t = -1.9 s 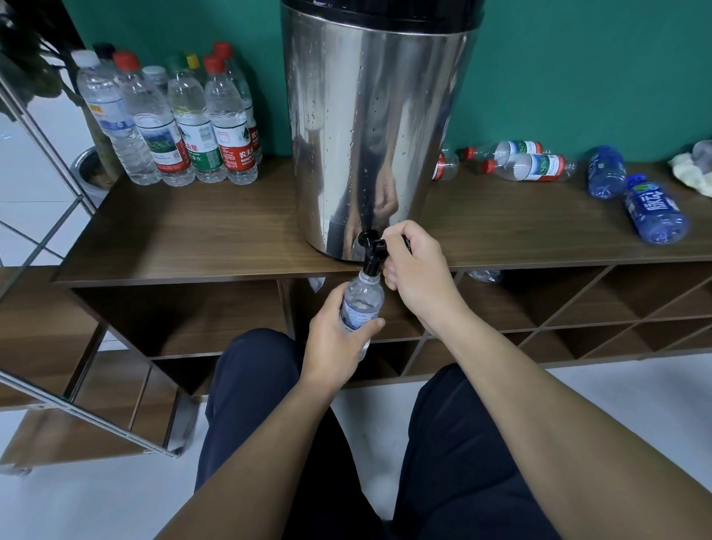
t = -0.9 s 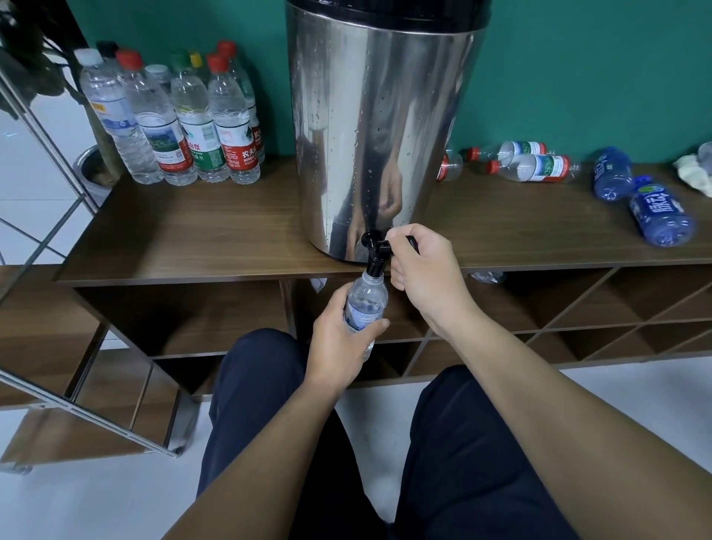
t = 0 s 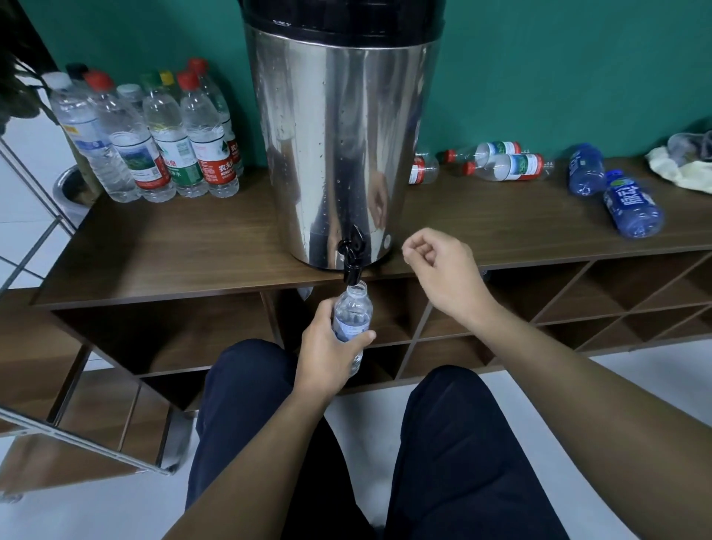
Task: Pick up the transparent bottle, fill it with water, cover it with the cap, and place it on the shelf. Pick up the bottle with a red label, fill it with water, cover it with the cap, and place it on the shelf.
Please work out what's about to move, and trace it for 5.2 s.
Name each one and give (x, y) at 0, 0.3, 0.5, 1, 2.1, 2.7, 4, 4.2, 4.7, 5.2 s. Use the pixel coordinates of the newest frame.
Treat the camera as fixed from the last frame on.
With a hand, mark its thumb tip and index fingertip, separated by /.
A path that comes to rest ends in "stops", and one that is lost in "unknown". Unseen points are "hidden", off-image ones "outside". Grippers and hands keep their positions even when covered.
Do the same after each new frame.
clear bottle with blue label: (352, 323) (369, 318) (377, 317) (382, 320) (283, 280) (192, 223) (167, 205) stops
white bottle cap: hidden (413, 257) (413, 257) (401, 263) (273, 212) (157, 148) (131, 135) stops
clear bottle with red label: (418, 173) (418, 173) (418, 173) (418, 173) (418, 173) (418, 173) (418, 173) (418, 173) (418, 173) (404, 167)
left hand: (372, 333)/(351, 304) (390, 332)/(370, 301) (397, 332)/(378, 300) (405, 340)/(387, 299) (307, 294)/(282, 236) (208, 222)/(179, 181) (172, 174)/(160, 160) (332, 182)/(339, 164) (470, 177)/(449, 154) (415, 155)/(399, 150)
right hand: (409, 251)/(406, 254) (416, 266)/(418, 246) (411, 257)/(410, 243) (401, 264)/(402, 269) (244, 185)/(274, 185) (163, 146)/(134, 146) (224, 131)/(212, 153) (382, 158)/(353, 157) (482, 197)/(482, 181) (440, 182)/(455, 154)

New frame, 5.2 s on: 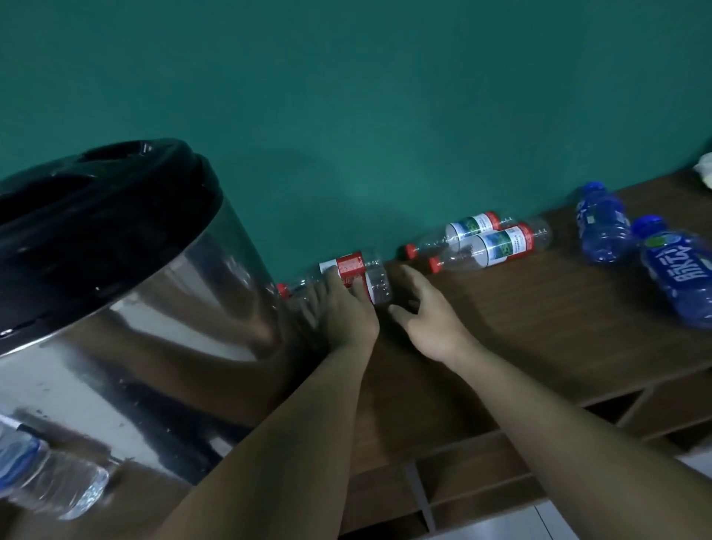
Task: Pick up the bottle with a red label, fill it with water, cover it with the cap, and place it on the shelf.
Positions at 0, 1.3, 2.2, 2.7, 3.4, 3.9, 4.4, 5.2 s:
clear bottle with red label: (347, 289) (311, 476) outside outside outside outside outside outside
red bottle cap: hidden (287, 301) outside outside (347, 444) (309, 498) hidden hidden
black dispenser tap lever: (196, 528) (196, 528) (196, 528) (196, 528) (196, 528) (196, 528) (178, 531) (238, 509)
left hand: (352, 277)/(336, 270) (359, 482)/(315, 377) outside outside outside outside outside outside/(229, 528)
right hand: (388, 306)/(402, 261) (266, 351)/(326, 270) outside/(6, 534) outside (341, 459)/(344, 443) (285, 461)/(290, 465) (151, 530)/outside (219, 509)/outside

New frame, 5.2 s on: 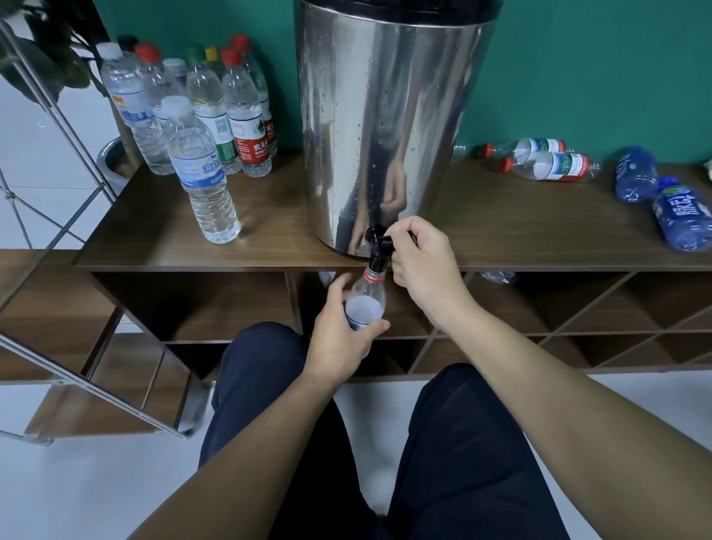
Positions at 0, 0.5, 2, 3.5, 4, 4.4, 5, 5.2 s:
left hand: (388, 322)/(352, 272) (381, 324)/(355, 292) (379, 322)/(360, 287) stops

